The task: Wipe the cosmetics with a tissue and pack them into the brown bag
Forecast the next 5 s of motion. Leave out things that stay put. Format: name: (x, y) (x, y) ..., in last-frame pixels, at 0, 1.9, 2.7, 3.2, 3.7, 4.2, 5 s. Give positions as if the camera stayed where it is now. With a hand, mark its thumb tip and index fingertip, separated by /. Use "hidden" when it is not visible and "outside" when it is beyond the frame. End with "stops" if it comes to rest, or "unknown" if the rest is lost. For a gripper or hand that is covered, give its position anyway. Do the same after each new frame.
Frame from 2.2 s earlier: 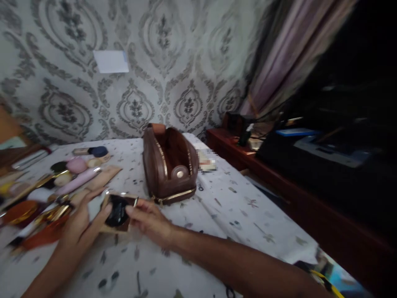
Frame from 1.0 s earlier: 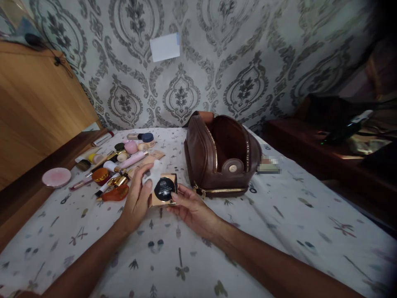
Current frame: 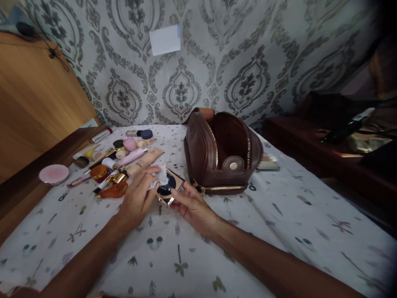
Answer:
gold square compact: (168, 186) (164, 186) (171, 179) (170, 183) (171, 190) (164, 195) (167, 193)
white tissue: (159, 176) (138, 167) (150, 181) (156, 193) (160, 185) (169, 192) (152, 179)
left hand: (156, 183)/(159, 186) (138, 170)/(140, 168) (152, 180)/(154, 171) (160, 186)/(156, 183) (160, 188)/(160, 186) (162, 201)/(167, 200) (153, 186)/(152, 175)
right hand: (171, 189)/(168, 179) (168, 196)/(168, 186) (172, 187)/(178, 167) (176, 185)/(181, 175) (175, 186)/(176, 180) (177, 190)/(170, 192) (179, 198)/(164, 185)

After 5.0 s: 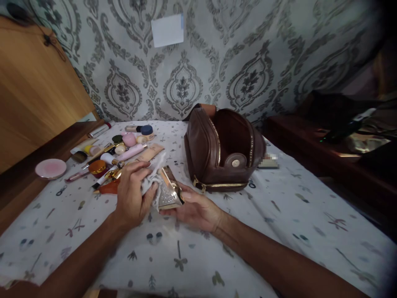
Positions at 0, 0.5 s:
gold square compact: (169, 190) (171, 178)
left hand: (154, 182)/(154, 171) (154, 185)/(156, 185)
right hand: (181, 194)/(166, 181) (190, 178)/(165, 182)

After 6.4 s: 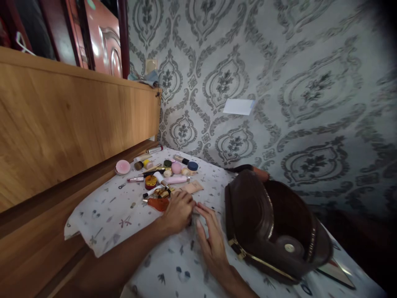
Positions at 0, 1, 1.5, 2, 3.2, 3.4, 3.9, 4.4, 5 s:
round pink compact: (123, 167) (154, 182) (175, 192) (213, 219) (216, 221) (215, 221) (210, 234) (219, 222) (221, 230)
white tissue: hidden hidden hidden hidden (199, 215) (198, 216) (208, 228) (226, 230) (208, 215)
left hand: (192, 210)/(193, 209) (124, 170)/(131, 165) (177, 199)/(179, 180) (186, 209)/(190, 207) (202, 206)/(203, 207) (202, 207)/(203, 206) (209, 220)/(215, 221) (206, 230)/(224, 235) (203, 215)/(209, 209)
right hand: (198, 222)/(193, 209) (194, 221)/(188, 216) (202, 223)/(192, 215) (224, 219)/(210, 216) (228, 227)/(216, 220) (228, 228)/(216, 215) (217, 230)/(208, 223) (230, 220)/(219, 225) (234, 224)/(213, 221)

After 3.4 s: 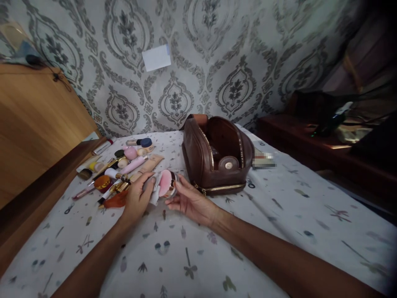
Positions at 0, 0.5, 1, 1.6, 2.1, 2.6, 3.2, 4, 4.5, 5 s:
round pink compact: (166, 184) (165, 198) (170, 181) (169, 188) (172, 184) (166, 190) (161, 189) (161, 191) (167, 195) (172, 198)
white tissue: (154, 188) (160, 194) (176, 185) (160, 181) (160, 187) (154, 190) (154, 199) (155, 199) (160, 196) (169, 201)
left hand: (153, 178)/(158, 176) (157, 187)/(166, 183) (160, 197)/(174, 191) (154, 185)/(160, 175) (156, 186)/(162, 178) (154, 180)/(160, 177) (155, 181)/(161, 179) (156, 182)/(162, 181) (159, 186)/(167, 185) (163, 207)/(171, 210)
right hand: (175, 182)/(171, 176) (168, 191)/(166, 187) (181, 173)/(175, 184) (181, 175)/(167, 183) (168, 191)/(174, 174) (168, 196)/(173, 171) (166, 199)/(175, 170) (167, 203)/(178, 170) unknown

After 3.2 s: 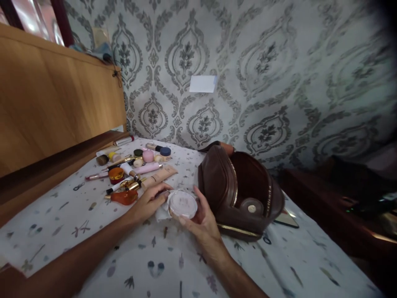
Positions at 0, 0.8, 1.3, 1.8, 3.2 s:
round pink compact: (183, 205) (183, 209) (185, 215) (186, 220) (184, 210)
white tissue: (163, 210) (163, 210) (170, 210) (180, 220) (167, 222)
left hand: (171, 193)/(175, 193) (170, 194)/(174, 195) (173, 200)/(178, 201) (173, 223)/(180, 231) (179, 203)/(182, 198)

